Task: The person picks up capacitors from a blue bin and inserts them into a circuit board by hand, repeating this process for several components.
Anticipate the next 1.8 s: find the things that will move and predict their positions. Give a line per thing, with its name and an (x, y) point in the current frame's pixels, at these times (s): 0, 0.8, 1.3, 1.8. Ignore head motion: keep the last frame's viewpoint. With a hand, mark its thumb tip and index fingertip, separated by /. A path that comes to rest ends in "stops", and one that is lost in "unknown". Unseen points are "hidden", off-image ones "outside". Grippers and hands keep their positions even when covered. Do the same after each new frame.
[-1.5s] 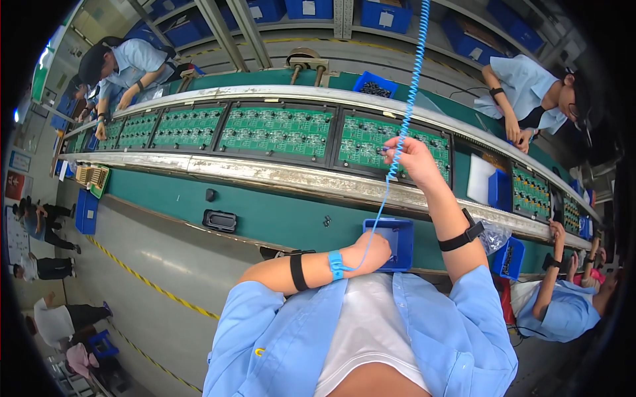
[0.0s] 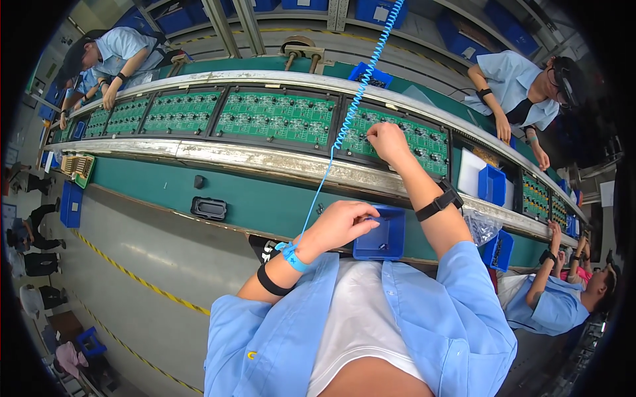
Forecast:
small dark capacitor: (378, 219) (349, 193) (325, 178) (318, 123)
left hand: (365, 231)/(364, 225) (336, 199)/(340, 188) (312, 181)/(315, 171) (307, 121)/(309, 115)
right hand: (362, 136)/(361, 134) (357, 136)/(357, 135) (348, 213)/(349, 208) (328, 249)/(330, 247)

